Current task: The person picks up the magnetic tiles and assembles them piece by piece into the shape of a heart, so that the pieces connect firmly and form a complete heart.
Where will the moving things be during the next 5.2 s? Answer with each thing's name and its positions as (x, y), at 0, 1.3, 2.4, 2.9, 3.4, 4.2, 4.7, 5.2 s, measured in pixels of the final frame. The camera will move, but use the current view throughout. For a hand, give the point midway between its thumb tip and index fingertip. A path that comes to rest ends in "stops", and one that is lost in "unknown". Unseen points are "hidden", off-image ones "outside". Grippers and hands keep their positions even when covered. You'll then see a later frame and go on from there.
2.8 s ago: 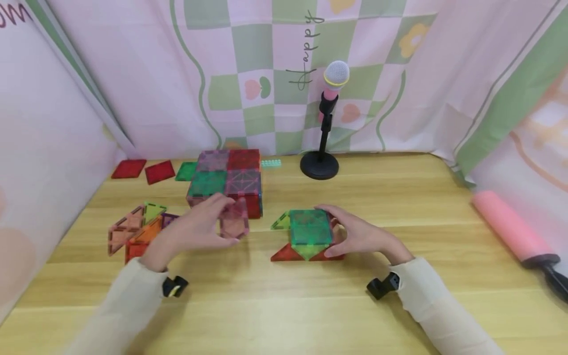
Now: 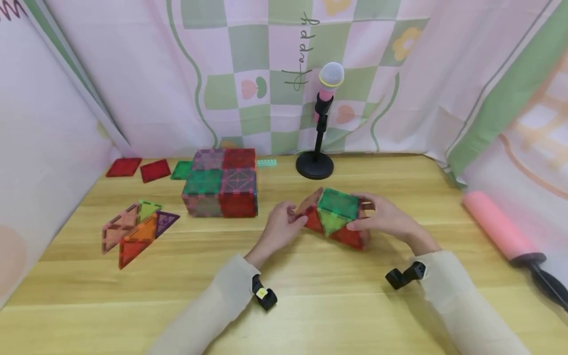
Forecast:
pink square magnetic tile: (308, 203) (346, 194) hidden hidden hidden hidden hidden hidden
red and green trapezoid tile assembly: (335, 217) (367, 214) (382, 221) (382, 221) (379, 220) (347, 210) (335, 205) (336, 200)
multicolored box of square magnetic tiles: (221, 181) (221, 181) (221, 181) (221, 182) (223, 182) (268, 196) (284, 201) (286, 194)
left hand: (314, 212) (380, 215) (306, 185) (208, 167) (210, 172) (256, 184) (271, 185) (273, 180)
right hand: (361, 209) (397, 217) (411, 207) (414, 211) (410, 210) (373, 199) (358, 194) (356, 190)

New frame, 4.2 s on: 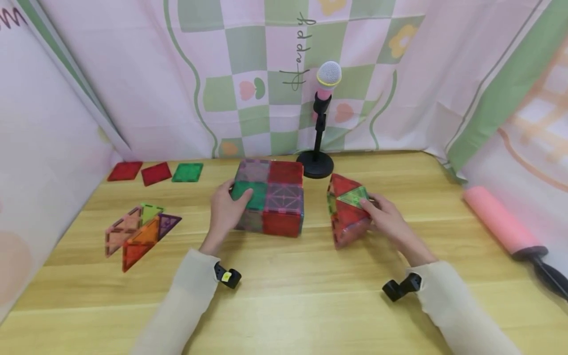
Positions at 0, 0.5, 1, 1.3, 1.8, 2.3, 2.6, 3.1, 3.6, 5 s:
red and green trapezoid tile assembly: (348, 208) (335, 204) (336, 198) (334, 195) (335, 194) stops
multicolored box of square magnetic tiles: (268, 196) (284, 200) (286, 193) stops
red, orange and purple triangle tile strip: (146, 238) (146, 238) (146, 238) (146, 238) (146, 238) (146, 238) (146, 238) (149, 232) (179, 234) (293, 242)
left hand: (256, 184) (271, 185) (273, 179) (272, 176) (260, 187) (191, 199) (168, 217) (160, 230) (191, 231) (300, 240)
right hand: (374, 196) (358, 192) (356, 187) (355, 184) (355, 184) (355, 184) (355, 184) (356, 186) (361, 196) (318, 234)

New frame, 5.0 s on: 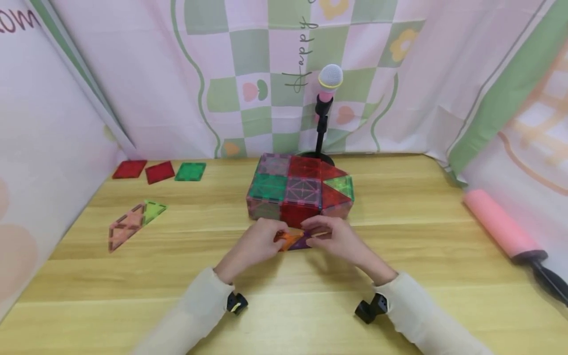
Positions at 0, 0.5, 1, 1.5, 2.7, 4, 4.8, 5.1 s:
green square magnetic tile: (190, 172) (190, 172) (190, 172) (190, 170) (212, 198) (247, 241) (258, 249) (259, 250)
left hand: (299, 239) (296, 239) (235, 206) (214, 177) (225, 197) (264, 238) (276, 245) (274, 242)

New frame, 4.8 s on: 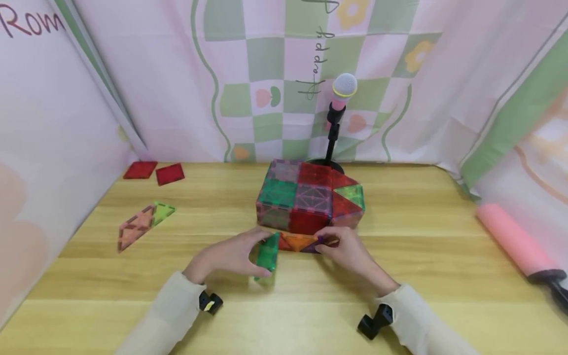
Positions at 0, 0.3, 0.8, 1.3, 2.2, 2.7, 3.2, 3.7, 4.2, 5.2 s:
pink and lime triangle tile strip: (142, 222) (142, 222) (142, 222) (142, 222) (142, 222) (147, 221) (170, 223) (207, 229) (250, 220) (333, 266)
left hand: (285, 252) (284, 249) (233, 191) (206, 176) (172, 199) (161, 221) (181, 228) (217, 235) (260, 228) (341, 267)

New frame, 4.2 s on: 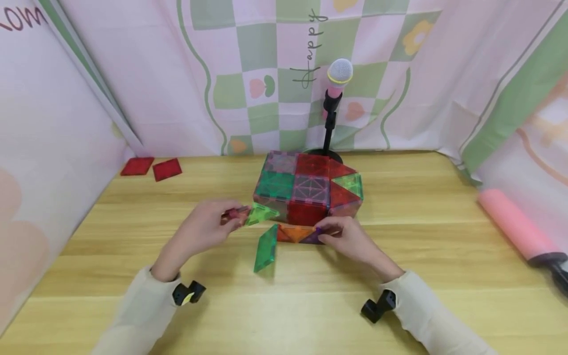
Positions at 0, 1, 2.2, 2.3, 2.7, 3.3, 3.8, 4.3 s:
red, orange and purple triangle tile strip: (297, 234) (287, 227) (300, 232) (303, 232) (297, 233) (289, 235) stops
pink and lime triangle tile strip: (244, 214) (329, 257) (306, 267) (303, 267) (298, 269) (291, 270) stops
left hand: (256, 221) (339, 258) (317, 265) (317, 260) (291, 245) (276, 249) (275, 249) (238, 223)
right hand: (329, 234) (331, 234) (330, 234) (330, 234) (329, 234) (322, 232) (326, 248) (326, 252)

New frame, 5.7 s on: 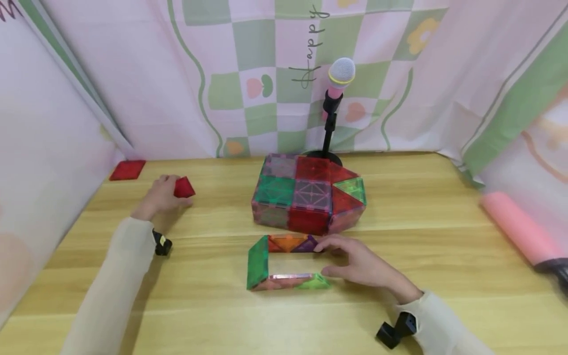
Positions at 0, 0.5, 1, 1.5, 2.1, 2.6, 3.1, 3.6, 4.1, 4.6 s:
red, orange and purple triangle tile strip: (289, 243) (288, 243) (289, 243) (310, 244) (314, 242) (280, 240) (277, 261) (273, 285) (286, 288) (300, 292)
green square magnetic tile: (258, 262) (258, 262) (258, 262) (258, 262) hidden hidden (270, 311) (314, 312) (328, 279) (329, 270)
pink and lime triangle tile strip: (291, 281) (290, 281) (291, 281) (291, 281) (293, 283) (271, 291) (278, 268) (284, 246) (277, 246) (272, 248)
red square magnetic tile: (183, 187) (187, 195) (217, 201) (291, 248) (294, 264) (268, 269) (268, 275) (294, 278) (301, 271) (300, 266)
left hand: (197, 190) (199, 195) (233, 199) (304, 239) (307, 255) (280, 260) (274, 275) (305, 300) (320, 305) (299, 297)
right hand: (329, 262) (330, 262) (331, 262) (331, 262) (332, 260) (309, 287) (302, 270) (307, 273) (316, 265) (321, 263)

